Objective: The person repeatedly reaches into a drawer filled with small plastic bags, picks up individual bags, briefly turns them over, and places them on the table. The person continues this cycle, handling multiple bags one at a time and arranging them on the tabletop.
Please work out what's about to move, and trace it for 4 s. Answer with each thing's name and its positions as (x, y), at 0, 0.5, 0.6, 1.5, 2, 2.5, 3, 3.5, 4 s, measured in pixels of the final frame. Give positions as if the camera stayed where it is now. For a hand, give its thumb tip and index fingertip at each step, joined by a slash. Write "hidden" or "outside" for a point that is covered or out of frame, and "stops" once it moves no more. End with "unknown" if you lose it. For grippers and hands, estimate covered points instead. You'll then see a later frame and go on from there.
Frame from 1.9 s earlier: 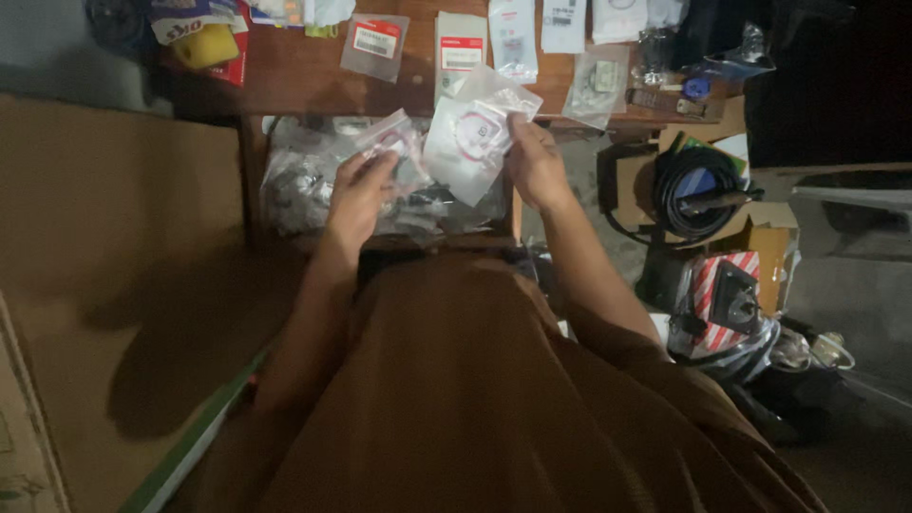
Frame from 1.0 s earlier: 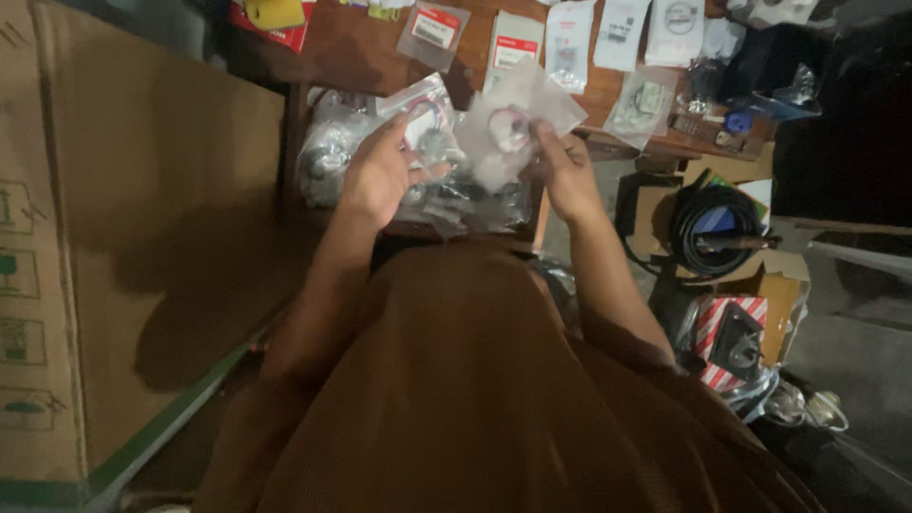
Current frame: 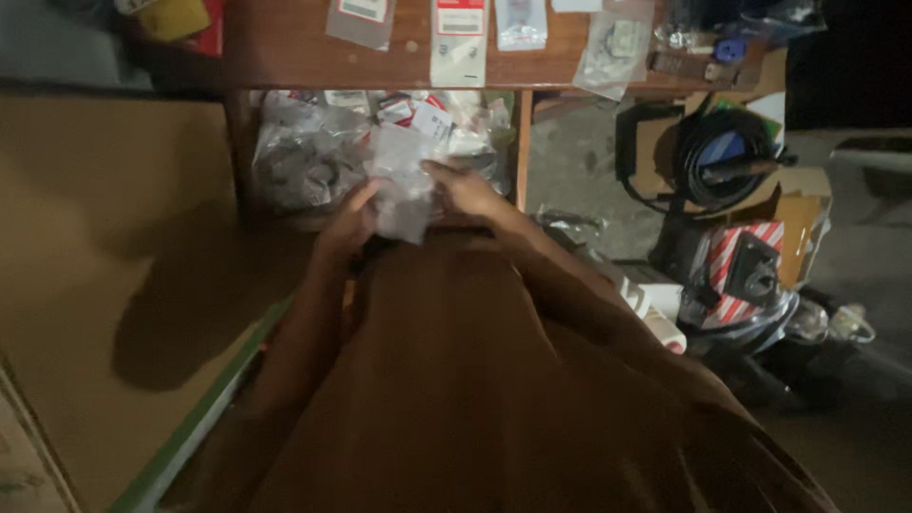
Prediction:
frosted plastic bag with red ring: (403, 182) (314, 159) (306, 153) (322, 134) (319, 134) (315, 142) stops
long clear Honda bag of small parts: (430, 121) (430, 121) (434, 125) (492, 164) (504, 168) (492, 147) (477, 138) (478, 87) (422, 81)
left hand: (380, 195)/(386, 180) (322, 176)/(326, 170) (321, 163)/(323, 159) (335, 137)/(330, 122) (332, 137)/(309, 126) (477, 200)/(465, 161) (402, 177)/(406, 164) (357, 112)/(370, 104) (377, 91)/(395, 49)
right hand: (430, 166)/(427, 171) (447, 161)/(477, 106) (448, 170)/(466, 128) (533, 147)/(499, 141) (569, 102)/(506, 121) (545, 103)/(500, 118) (552, 67)/(549, 70) (602, 30)/(603, 25) (417, 179)/(433, 123)

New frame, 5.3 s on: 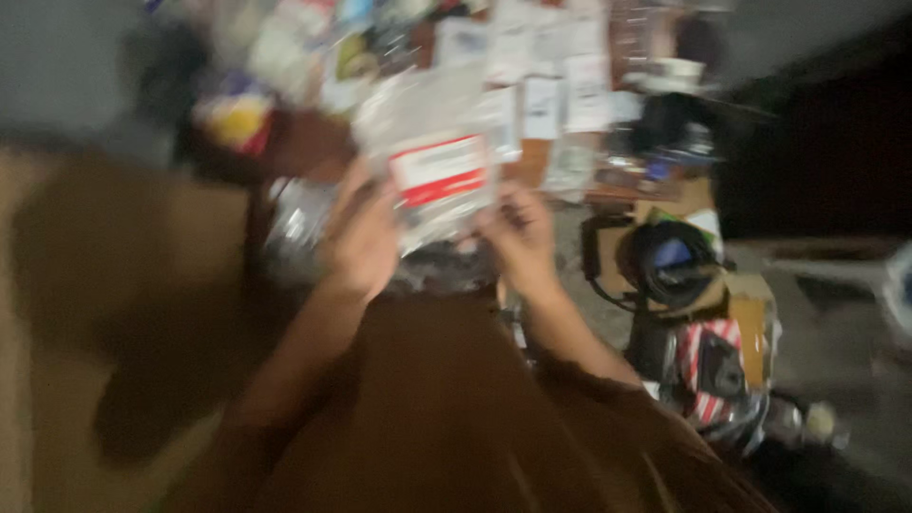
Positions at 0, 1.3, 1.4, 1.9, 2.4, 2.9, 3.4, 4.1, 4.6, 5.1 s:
long clear Honda bag of small parts: (432, 160) (449, 151) (450, 162) (485, 189) (483, 194) (479, 191) (477, 196) (460, 205) (455, 186) (508, 176)
left hand: (383, 190)/(391, 142) (406, 186)/(408, 153) (401, 188)/(402, 153) (451, 244)/(458, 210) (475, 259)/(478, 227) (476, 256)/(479, 226) (477, 260)/(479, 225) (444, 202)/(444, 186) (428, 167)/(438, 144) (521, 130)/(549, 189)
right hand: (480, 216)/(479, 198) (526, 184)/(528, 169) (535, 175)/(537, 160) (557, 123)/(566, 100) (508, 109)/(521, 82) (501, 106)/(513, 80) (490, 117)/(499, 88) (461, 157)/(458, 132) (569, 145)/(532, 135) (514, 211)/(499, 198)

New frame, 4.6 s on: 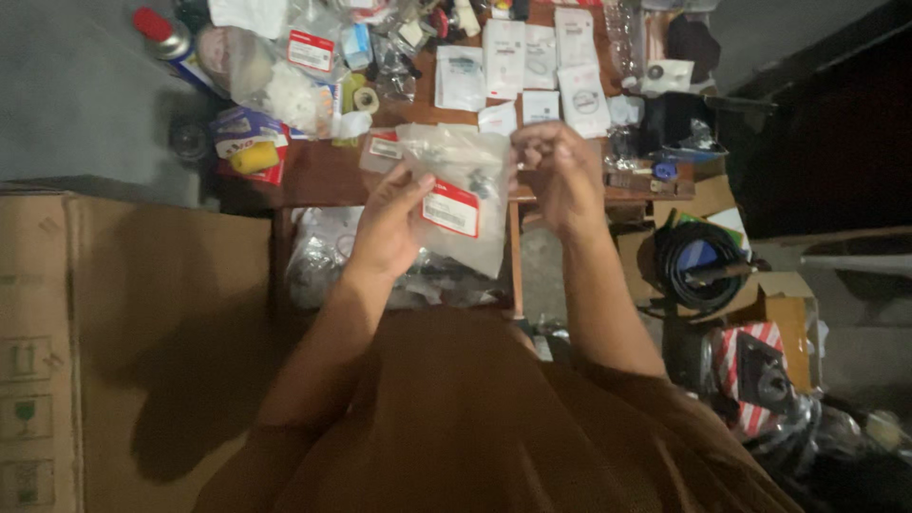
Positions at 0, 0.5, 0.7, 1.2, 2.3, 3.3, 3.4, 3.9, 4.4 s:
long clear Honda bag of small parts: (455, 197) (496, 179) (506, 190) (481, 212) (536, 206) (526, 179) (527, 180) (457, 211) (431, 216)
left hand: (427, 180)/(436, 158) (507, 136)/(538, 189) (537, 155)/(548, 205) (515, 181)/(538, 230) (522, 164)/(507, 148) (496, 191)/(508, 192) (501, 196)/(511, 195) (429, 212)/(428, 198) (392, 245)/(404, 240)
right hand: (559, 148)/(524, 142) (520, 219)/(504, 207) (544, 211)/(529, 204) (544, 203)/(529, 200) (554, 220)/(548, 176) (555, 181)/(545, 151) (553, 183)/(546, 151) (483, 225)/(492, 199) (461, 242)/(459, 233)

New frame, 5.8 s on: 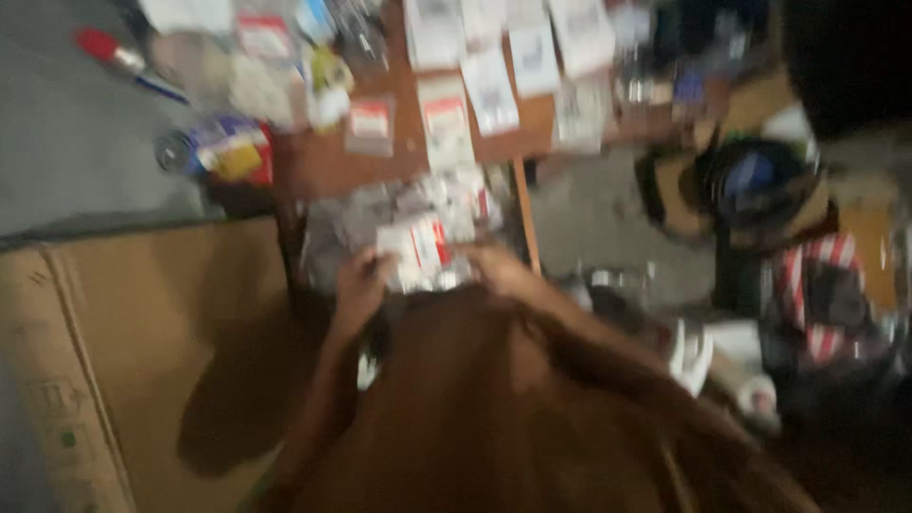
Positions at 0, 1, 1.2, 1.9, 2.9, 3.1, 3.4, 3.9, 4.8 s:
long clear Honda bag of small parts: (415, 252) (285, 160) (310, 165) (295, 179) stops
large clear bag with long black part: hidden (457, 248) (457, 248) (439, 248) (423, 216) (422, 213) (422, 211) (440, 274) (429, 261)
left hand: (391, 259)/(392, 257) (283, 185)/(283, 181) (320, 189)/(323, 185) (393, 241)/(380, 237) (365, 189)/(358, 174) (356, 187)/(349, 177) (359, 193)/(353, 181) (390, 290)/(377, 262) (389, 300)/(394, 298)
right hand: (451, 247)/(446, 237) (477, 281)/(473, 269) (480, 275)/(477, 258) (464, 242)/(453, 223) (504, 236)/(477, 207) (513, 231)/(487, 205) (506, 224)/(485, 203) (481, 258)/(479, 249) (484, 209)/(482, 207)

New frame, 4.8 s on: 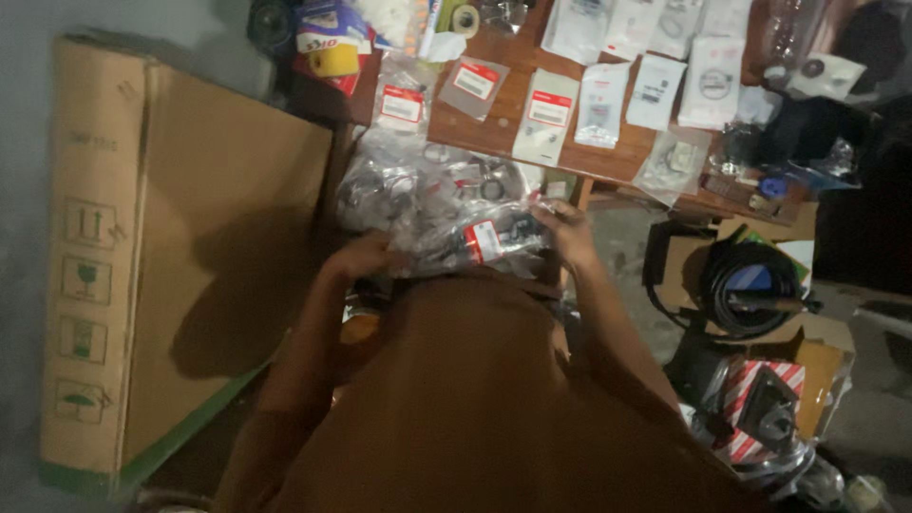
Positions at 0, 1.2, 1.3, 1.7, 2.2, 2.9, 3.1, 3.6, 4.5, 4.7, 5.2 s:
long clear Honda bag of small parts: (402, 100) (402, 100) (402, 100) (386, 121) (395, 103) stops
large clear bag with long black part: (470, 239) (372, 182) (381, 187) stops
bunch of small clear parts bags: hidden hidden hidden hidden hidden (474, 236) (474, 236) (514, 240) (461, 220) (467, 216) (442, 219)
left hand: (408, 260)/(409, 259) (359, 204)/(324, 182) (370, 187)/(329, 157) (375, 107)/(371, 113) (383, 89)/(389, 105) (440, 174)/(439, 139) (445, 178)/(453, 137) (429, 181)/(423, 178) (432, 232)/(458, 195) (450, 209)/(462, 199) (457, 195)/(453, 188)
right hand: (536, 212)/(533, 208) (502, 270)/(501, 253) (501, 269)/(503, 255) (502, 270)/(503, 253) (501, 265)/(499, 249) (505, 278)/(507, 265) (515, 284)/(513, 268) (566, 240)/(560, 227) (509, 239)/(534, 213) (512, 244)/(537, 221) (533, 220)/(559, 199)

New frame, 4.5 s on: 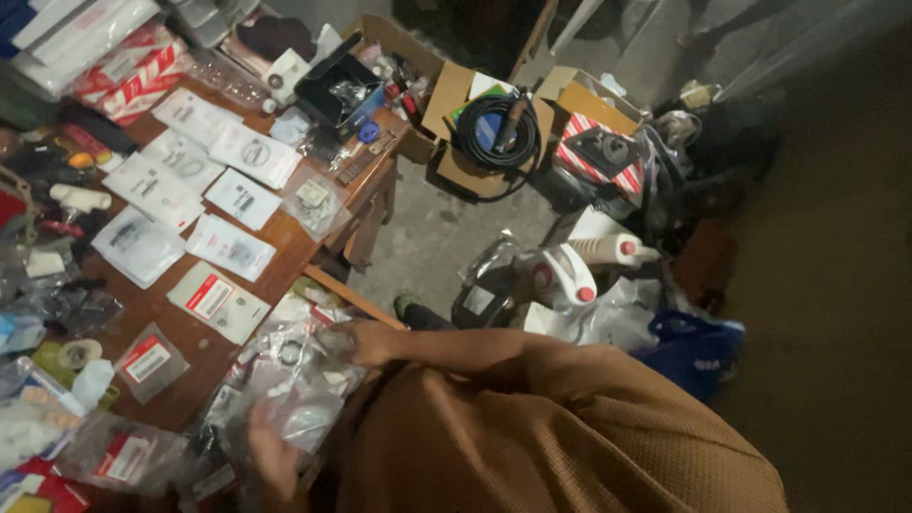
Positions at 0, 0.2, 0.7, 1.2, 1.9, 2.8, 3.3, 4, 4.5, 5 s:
yellow plastic parts bag: (314, 296) (314, 296) (314, 296) (312, 301) (311, 327) (245, 340) (218, 304) (255, 428) (239, 434) (219, 446)
bunch of small clear parts bags: (304, 396) (309, 383) (296, 415) (285, 433) (279, 431) hidden hidden hidden hidden hidden
small clear bag with red and white label: hidden hidden hidden hidden hidden hidden hidden (337, 333) (299, 383) (263, 436)
left hand: (297, 437)/(273, 396) (291, 402)/(291, 380) (269, 400)/(265, 398) (258, 429)/(256, 425) (255, 434)/(228, 441) (251, 374)/(243, 347) (253, 374)/(235, 365) (275, 453)/(243, 459) (277, 438)/(245, 441) (255, 450)/(188, 484)
right hand: (335, 361)/(325, 325) (344, 356)/(336, 322) (328, 331)/(319, 299) (303, 307)/(302, 292) (346, 313)/(344, 314) (297, 336)/(291, 319) (272, 313)/(264, 301) (319, 364)/(316, 334) (319, 373)/(298, 355) (294, 330)/(291, 322)

